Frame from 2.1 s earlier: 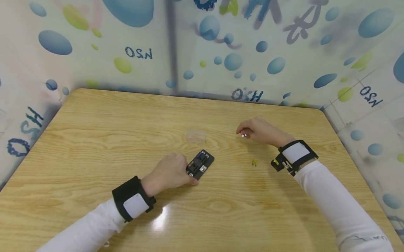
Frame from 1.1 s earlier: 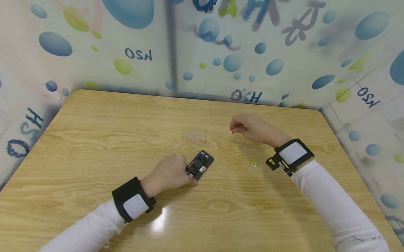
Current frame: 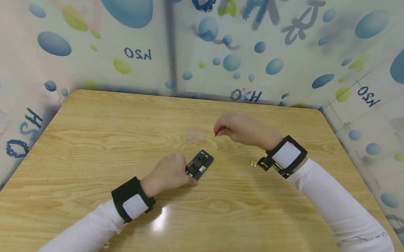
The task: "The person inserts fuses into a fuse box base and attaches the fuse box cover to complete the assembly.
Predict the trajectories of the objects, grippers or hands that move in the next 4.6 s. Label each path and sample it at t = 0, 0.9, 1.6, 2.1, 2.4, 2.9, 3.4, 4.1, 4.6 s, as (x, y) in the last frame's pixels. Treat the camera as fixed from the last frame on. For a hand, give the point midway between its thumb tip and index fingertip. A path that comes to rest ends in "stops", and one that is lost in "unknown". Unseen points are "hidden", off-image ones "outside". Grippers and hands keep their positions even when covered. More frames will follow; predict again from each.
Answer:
red blade fuse: (217, 134) (200, 149) (196, 162) (193, 167) (193, 167) (193, 167) (193, 167) hidden hidden
right hand: (214, 134) (197, 149) (193, 163) (191, 168) (192, 167) (194, 166) (195, 167) (193, 169) (189, 169)

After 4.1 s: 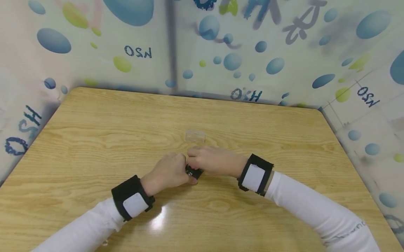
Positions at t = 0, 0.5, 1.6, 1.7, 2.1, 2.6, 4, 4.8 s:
right hand: (193, 168) (189, 168) (193, 169) (192, 169) (191, 169) (193, 169) (217, 137) (237, 148)

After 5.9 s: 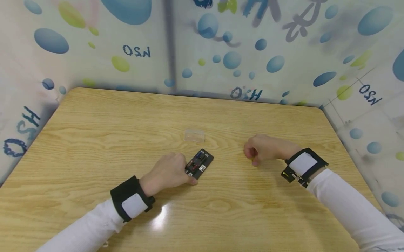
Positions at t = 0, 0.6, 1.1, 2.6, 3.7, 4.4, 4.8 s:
yellow blade fuse: (252, 160) (251, 159) (249, 144) (244, 120) (225, 125) (211, 139) (204, 151)
right hand: (249, 162) (247, 159) (246, 146) (240, 119) (220, 126) (208, 139) (202, 150)

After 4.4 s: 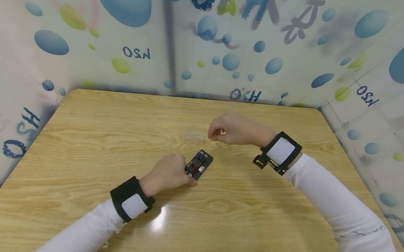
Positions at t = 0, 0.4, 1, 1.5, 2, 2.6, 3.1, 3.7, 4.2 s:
yellow blade fuse: (211, 140) (204, 152) (203, 158) (202, 159) hidden hidden hidden hidden hidden
right hand: (208, 140) (201, 151) (200, 158) stops

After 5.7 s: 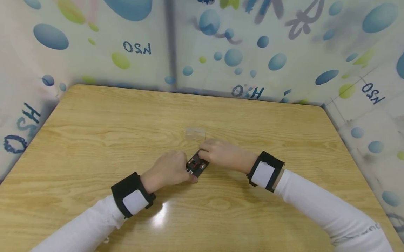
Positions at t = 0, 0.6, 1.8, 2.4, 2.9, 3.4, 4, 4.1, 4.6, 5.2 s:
right hand: (200, 159) (201, 159) (201, 151) (210, 134) (210, 127) (200, 128) (185, 133) (184, 135) (185, 136) (187, 136)

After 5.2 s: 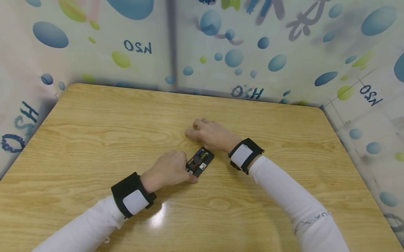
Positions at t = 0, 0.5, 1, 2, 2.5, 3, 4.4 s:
clear plastic fuse box cover: (194, 136) (195, 134) (201, 131) (207, 115) (200, 118) (196, 135) (196, 159)
right hand: (187, 136) (189, 135) (194, 128) (201, 115) (194, 117) (192, 134) (193, 162)

